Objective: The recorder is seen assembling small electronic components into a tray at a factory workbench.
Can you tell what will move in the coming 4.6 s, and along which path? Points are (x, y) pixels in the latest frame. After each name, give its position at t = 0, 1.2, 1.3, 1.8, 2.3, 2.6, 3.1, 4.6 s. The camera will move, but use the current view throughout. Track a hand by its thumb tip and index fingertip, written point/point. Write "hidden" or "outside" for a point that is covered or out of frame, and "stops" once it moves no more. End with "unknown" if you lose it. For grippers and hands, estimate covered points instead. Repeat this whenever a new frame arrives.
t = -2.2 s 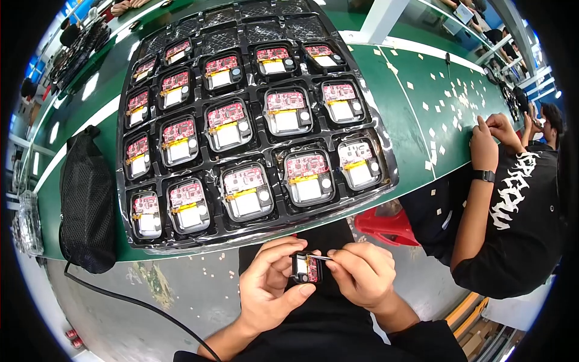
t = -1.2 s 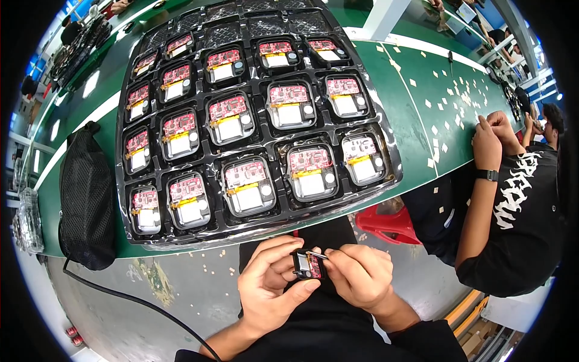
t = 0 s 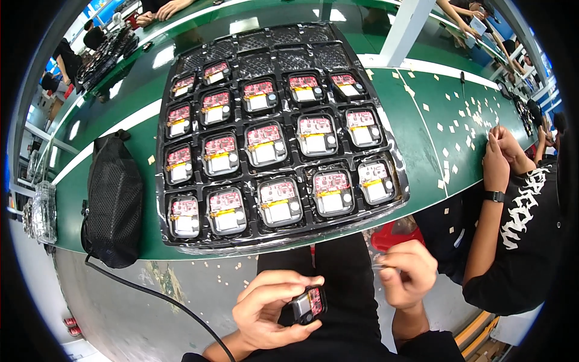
black plastic compartment tray: (265, 134) (265, 134) (265, 134) (265, 134) (263, 122) (264, 122) (261, 121) (257, 121)
metal tweezers: (381, 266) (403, 154) (402, 153) (397, 155) hidden hidden hidden hidden
watch case with red circuit board: (309, 305) (251, 65) stops
left hand: (320, 324)/(302, 286) (261, 96)/(248, 73) (254, 103)/(244, 74) (133, 187)/(148, 170) (165, 204)/(176, 196) (163, 204)/(173, 197) (161, 202)/(171, 190) (163, 207)/(162, 185)
right hand: (373, 266)/(382, 258) (404, 155)/(400, 157) (403, 156)/(400, 158) (396, 161)/(396, 161) (391, 166)/(394, 160) stops

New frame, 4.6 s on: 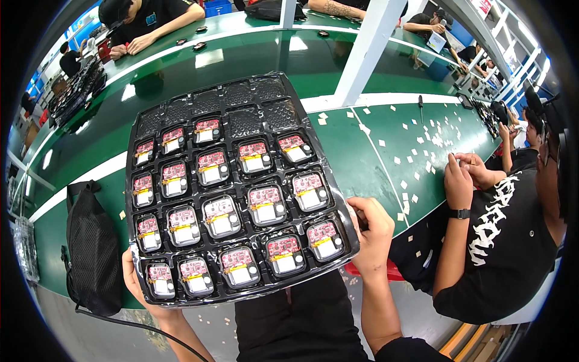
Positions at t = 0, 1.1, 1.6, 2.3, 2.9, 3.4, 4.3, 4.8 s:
metal tweezers: hidden (345, 212) (349, 261) (351, 333) (309, 306) (307, 308) (308, 315) (356, 184)
watch case with red circuit board: hidden hidden (373, 202) (318, 316) (290, 317) (291, 319) (291, 329) (242, 286)
left hand: (140, 261)/(137, 240) (131, 266)/(128, 248) (227, 339)/(219, 336) (314, 336)/(306, 291) (290, 337)/(274, 301) (294, 336)/(277, 302) (296, 348)/(277, 313) (257, 308)/(225, 250)
right hand: (346, 208)/(349, 202) (348, 216)/(351, 212) (362, 209)/(380, 195) (314, 337)/(333, 298) (312, 310)/(316, 301) (312, 309)/(313, 304) (311, 314)/(315, 308) (356, 190)/(355, 185)

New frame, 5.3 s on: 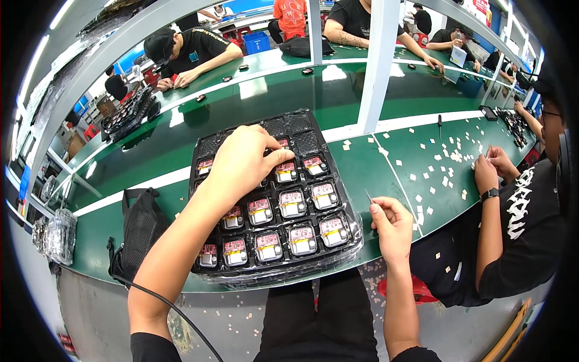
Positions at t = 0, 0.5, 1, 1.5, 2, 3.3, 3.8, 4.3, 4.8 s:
metal tweezers: (371, 199) (372, 202) (370, 206) (367, 207) (365, 208) (365, 208) (365, 207) (360, 208) (359, 238)
watch case with red circuit board: hidden hidden hidden hidden hidden hidden hidden (402, 200) (416, 212)
left hand: (283, 157)/(275, 147) (180, 167)/(179, 160) (180, 245)/(194, 244) (186, 246)/(198, 246) (187, 245)/(197, 241) (177, 253)/(184, 247) (182, 254)/(188, 245) (179, 255)/(189, 241) (188, 317)/(183, 309)
right hand: (371, 207)/(371, 202) (373, 209)/(373, 204) (371, 214)/(371, 208) (368, 215)/(370, 208) (368, 216)/(370, 210) (365, 217)/(367, 210) (365, 218)/(368, 210) (362, 214)/(366, 210) (407, 213)/(426, 200)

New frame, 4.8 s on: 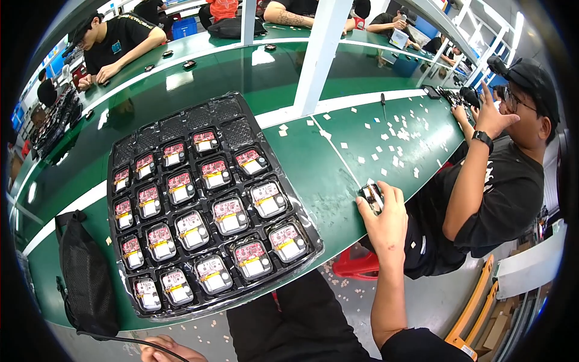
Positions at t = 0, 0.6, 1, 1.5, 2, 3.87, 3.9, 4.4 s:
metal tweezers: (317, 237) (324, 283) (328, 313) (325, 302) (295, 304) stops
watch case with red circuit board: (372, 198) (333, 289) (297, 307) (294, 307) (279, 316) (284, 318) stops
left hand: (159, 355)/(150, 347) (319, 326)/(305, 312) (306, 319)/(282, 293) (288, 315)/(281, 291) (292, 335)/(266, 304) (298, 333)/(273, 303) stops
right hand: (362, 200)/(381, 184) (327, 312)/(345, 275) (301, 333)/(309, 306) (304, 306)/(310, 293) (304, 304)/(303, 292) (305, 306)/(301, 302) stops

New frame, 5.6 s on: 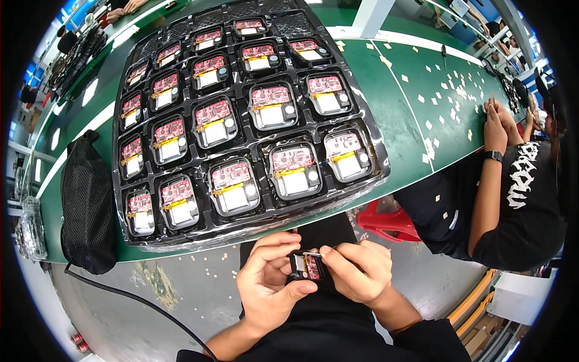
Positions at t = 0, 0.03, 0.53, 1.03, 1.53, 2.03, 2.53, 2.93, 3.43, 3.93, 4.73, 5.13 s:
watch case with red circuit board: (306, 267) (306, 267) (300, 268) (301, 267) (303, 267) (304, 267) (305, 268) (306, 269) (304, 269) (302, 272) (219, 312) (247, 16)
watch case with red circuit board: hidden hidden hidden hidden hidden hidden hidden (400, 132) (400, 132) (400, 132) (414, 134) (401, 131)
left hand: (317, 288)/(295, 243) (317, 288)/(294, 243) (312, 291)/(290, 242) (314, 289)/(291, 243) (315, 293)/(290, 246) (314, 292)/(291, 246) (317, 290)/(294, 245) (319, 291)/(296, 246) (316, 292)/(293, 244) (313, 293)/(291, 248) (270, 361)/(185, 281) (287, 38)/(260, 14)
right hand: (331, 261)/(324, 249) (331, 262)/(323, 249) (324, 259)/(326, 248) (324, 259)/(324, 249) (324, 260)/(325, 249) (324, 259)/(327, 248) (324, 259)/(326, 249) (323, 261)/(325, 251) (325, 260)/(324, 250) (326, 262)/(322, 254) (407, 134)/(418, 124) (387, 130)/(404, 120)

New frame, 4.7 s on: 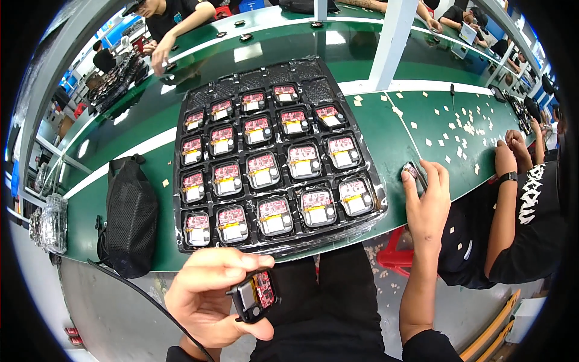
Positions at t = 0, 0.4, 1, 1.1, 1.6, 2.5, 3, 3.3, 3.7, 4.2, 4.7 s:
metal tweezers: hidden hidden hidden hidden hidden (344, 281) (340, 275) (340, 276) (340, 279) (340, 279) (412, 221)
watch case with red circuit board: (255, 295) (281, 90) (314, 96) (312, 90) stops
watch case with red circuit board: (414, 175) (406, 173) (405, 176) (404, 177) (412, 253) (319, 281) (322, 280) (322, 281) (321, 281) (322, 283) (244, 317)
left hand: (284, 344)/(236, 271) (310, 107)/(290, 88) (325, 105)/(313, 89) (330, 108)/(323, 86) (363, 311)/(375, 306) (333, 307)/(312, 263) (333, 306)/(316, 264) (334, 305)/(316, 265) (333, 305)/(316, 265) (335, 304)/(318, 266) (281, 344)/(216, 300)
right hand: (411, 174)/(421, 165) (395, 172)/(411, 162) (393, 178)/(408, 165) (393, 180)/(407, 164) (399, 282)/(404, 228) (339, 287)/(343, 271) (342, 279)/(347, 268) (343, 280)/(347, 269) (344, 281)/(347, 272) (344, 279)/(346, 272) (413, 225)/(410, 216)

